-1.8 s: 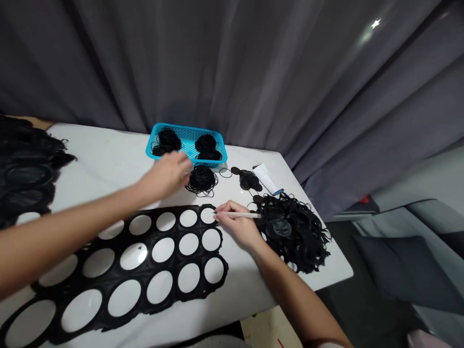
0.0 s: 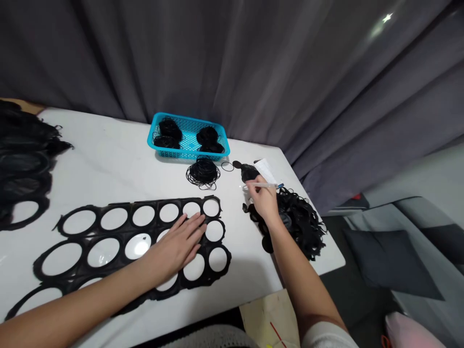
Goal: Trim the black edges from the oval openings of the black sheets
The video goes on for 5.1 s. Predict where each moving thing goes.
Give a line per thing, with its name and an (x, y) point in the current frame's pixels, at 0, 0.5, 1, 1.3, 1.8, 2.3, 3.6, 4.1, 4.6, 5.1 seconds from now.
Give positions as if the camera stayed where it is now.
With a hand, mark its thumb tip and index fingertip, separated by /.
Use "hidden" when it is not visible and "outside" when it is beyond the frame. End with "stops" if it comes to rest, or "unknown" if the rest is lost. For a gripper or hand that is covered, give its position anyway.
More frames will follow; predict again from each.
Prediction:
white pen-shaped craft knife: (264, 185) (236, 232) (229, 255) (261, 225) (275, 243) (244, 266) (227, 257) (220, 266) (218, 265) (232, 247)
black sheet with oval openings: (151, 245) (151, 250) (153, 248) (153, 250) (157, 253) (157, 254) (148, 259) (148, 258) (147, 260) (150, 257)
bunch of thin black rings: hidden hidden (213, 234) (222, 228) (253, 240) (236, 251) (203, 270) (196, 270) (194, 269) (214, 236)
left hand: (198, 244)/(209, 229) (197, 261)/(213, 247) (198, 261)/(214, 248) (199, 263)/(216, 248) (199, 290)/(215, 271) (198, 295)/(217, 276) (175, 313)/(192, 289) stops
right hand: (246, 184)/(244, 188) (217, 239)/(221, 243) (215, 249)/(212, 253) (237, 224)/(242, 228) (259, 238)/(262, 241) (222, 270)/(222, 273) (212, 259)/(211, 265) (199, 280)/(206, 285) (198, 279)/(199, 283) (220, 242)/(213, 243)

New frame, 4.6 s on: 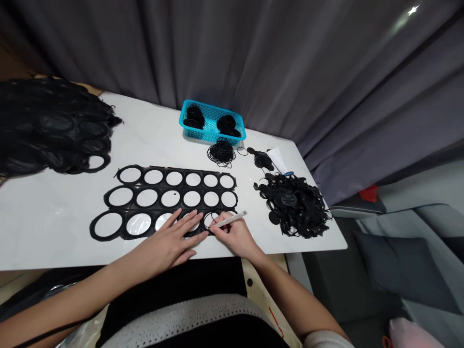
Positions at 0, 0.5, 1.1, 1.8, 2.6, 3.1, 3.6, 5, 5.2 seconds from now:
white pen-shaped craft knife: (229, 219) (242, 208) (225, 196) (221, 209) (225, 177) (224, 178) (237, 165) (207, 180) (206, 181)
black sheet with oval openings: (179, 198) (180, 198) (178, 202) (179, 202) (173, 203) (173, 203) (173, 203) (169, 207) (169, 207)
bunch of thin black rings: (210, 219) (227, 198) (209, 197) (209, 199) (208, 179) (208, 179) (226, 164) (191, 179) (190, 179)
left hand: (193, 247)/(209, 235) (192, 248)/(208, 235) (199, 227)/(209, 209) (197, 228)/(208, 210) (200, 207)/(207, 190) (200, 208)/(208, 190) (198, 208)/(207, 193) (184, 208)/(190, 192) (183, 208)/(190, 192)
right hand: (212, 227)/(213, 230) (232, 202)/(226, 203) (210, 202)/(212, 205) (208, 210)/(209, 213) (210, 184)/(212, 185) (210, 184)/(212, 185) (231, 166)/(227, 168) (192, 185)/(195, 189) (191, 186)/(196, 190)

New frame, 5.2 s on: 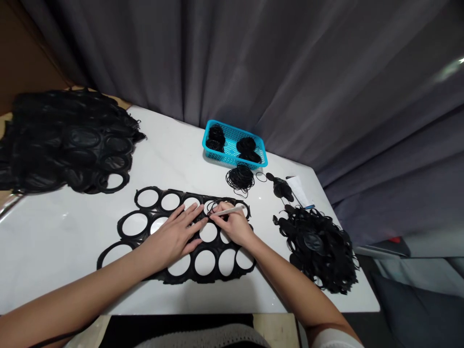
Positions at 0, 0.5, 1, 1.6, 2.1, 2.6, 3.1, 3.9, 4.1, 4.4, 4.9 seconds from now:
white pen-shaped craft knife: (228, 211) (265, 177) (241, 196) (227, 207) (208, 206) (200, 217) (206, 178) (183, 199) (181, 218) (205, 168) (163, 196)
black sheet with oval openings: (184, 235) (187, 232) (191, 241) (184, 237) (184, 238) (183, 238) (191, 234) (192, 236) (192, 236) (193, 234) (191, 238)
bunch of thin black rings: (211, 207) (247, 174) (212, 211) (206, 213) (194, 203) (190, 205) (191, 185) (165, 204) (165, 206) (193, 167) (142, 204)
left hand: (200, 238)/(208, 220) (198, 237)/(207, 221) (214, 220)/(220, 186) (193, 212)/(196, 201) (178, 239)/(187, 220) (178, 238)/(187, 219) (170, 237)/(173, 216) (162, 239)/(165, 219) (160, 238)/(165, 218) (160, 237)/(165, 220) (146, 244)/(150, 223)
right hand: (212, 215)/(216, 220) (253, 171)/(249, 173) (217, 211)/(232, 209) (213, 214)/(222, 213) (189, 215)/(196, 217) (187, 218)/(190, 223) (192, 185)/(201, 190) (165, 212)/(175, 213) (165, 219)/(170, 224) (194, 170)/(196, 178) (143, 209)/(156, 209)

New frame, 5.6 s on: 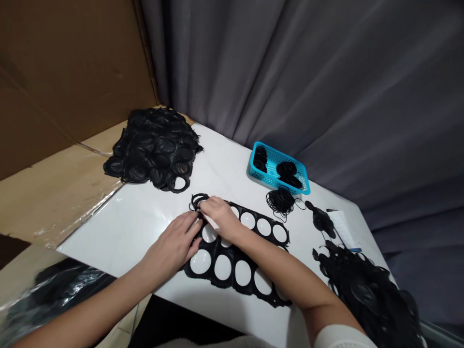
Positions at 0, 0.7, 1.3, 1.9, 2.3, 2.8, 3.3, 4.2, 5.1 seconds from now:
white pen-shaped craft knife: (210, 219) (298, 186) (323, 200) (221, 227) (212, 224) (202, 235) (229, 227) (245, 204) (247, 237)
bunch of thin black rings: (198, 202) (272, 199) hidden hidden hidden hidden hidden hidden hidden
bunch of thin black rings: hidden hidden hidden hidden hidden (190, 222) (210, 229) (232, 198) (229, 233)
left hand: (200, 237)/(204, 223) (195, 207)/(193, 199) (190, 193)/(186, 193) (184, 255)/(188, 239) (184, 255)/(187, 240) (183, 253)/(187, 240) (195, 264)/(204, 245) (195, 263)/(205, 245) (215, 266)/(227, 249)
right hand: (202, 208)/(203, 213) (277, 194)/(286, 195) (300, 193)/(302, 198) (200, 234)/(206, 235) (193, 233)/(197, 235) (201, 218)/(198, 221) (213, 235)/(215, 239) (237, 202)/(232, 203) (230, 242)/(232, 247)

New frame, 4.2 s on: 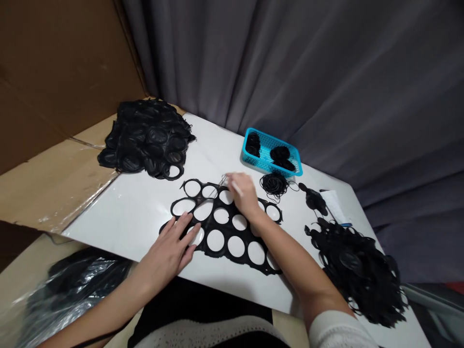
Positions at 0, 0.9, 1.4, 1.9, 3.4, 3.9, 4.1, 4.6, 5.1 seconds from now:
white pen-shaped craft knife: (236, 188) (239, 217) (239, 220) (274, 190) (257, 238) (262, 225) (261, 225) (261, 216) (311, 217)
bunch of thin black rings: (223, 183) (222, 215) (222, 215) (258, 188) (241, 219) (241, 219) (241, 219) (248, 202) (287, 212)
left hand: (192, 243)/(200, 227) (210, 245)/(221, 229) (209, 244)/(221, 229) (206, 244)/(218, 230) (229, 265)/(244, 250) (229, 266)/(244, 251) (229, 266)/(244, 251) (230, 265)/(244, 251) (241, 269)/(255, 254)
right hand: (228, 186)/(224, 188) (223, 223)/(225, 227) (223, 225)/(226, 230) (259, 187)/(256, 191) (242, 233)/(243, 238) (243, 227)/(247, 233) (244, 226)/(247, 232) (254, 210)/(249, 208) (296, 211)/(302, 215)

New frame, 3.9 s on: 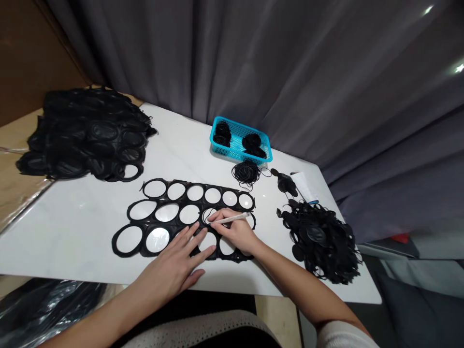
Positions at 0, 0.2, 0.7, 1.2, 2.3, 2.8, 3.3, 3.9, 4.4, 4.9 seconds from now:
white pen-shaped craft knife: (231, 218) (230, 218) (231, 209) (278, 203) (208, 240) (206, 244) (242, 204) (232, 246) (232, 255) (263, 204)
bunch of thin black rings: (210, 216) (209, 216) (217, 197) (256, 201) (201, 230) (199, 234) (228, 203) (212, 243) (212, 244) (246, 196)
left hand: (202, 265)/(215, 247) (202, 266)/(215, 247) (202, 265)/(215, 248) (214, 266)/(227, 249) (171, 283)/(182, 262) (170, 282)/(183, 262) (174, 278)/(183, 261) (193, 279)/(206, 262) stops
right hand: (212, 224)/(216, 229) (212, 222)/(217, 228) (224, 204)/(219, 203) (263, 199)/(270, 202) (189, 253)/(191, 257) (186, 257)/(187, 261) (227, 204)/(226, 210) (211, 254)/(214, 260) (211, 257)/(214, 264) (248, 202)/(245, 206)

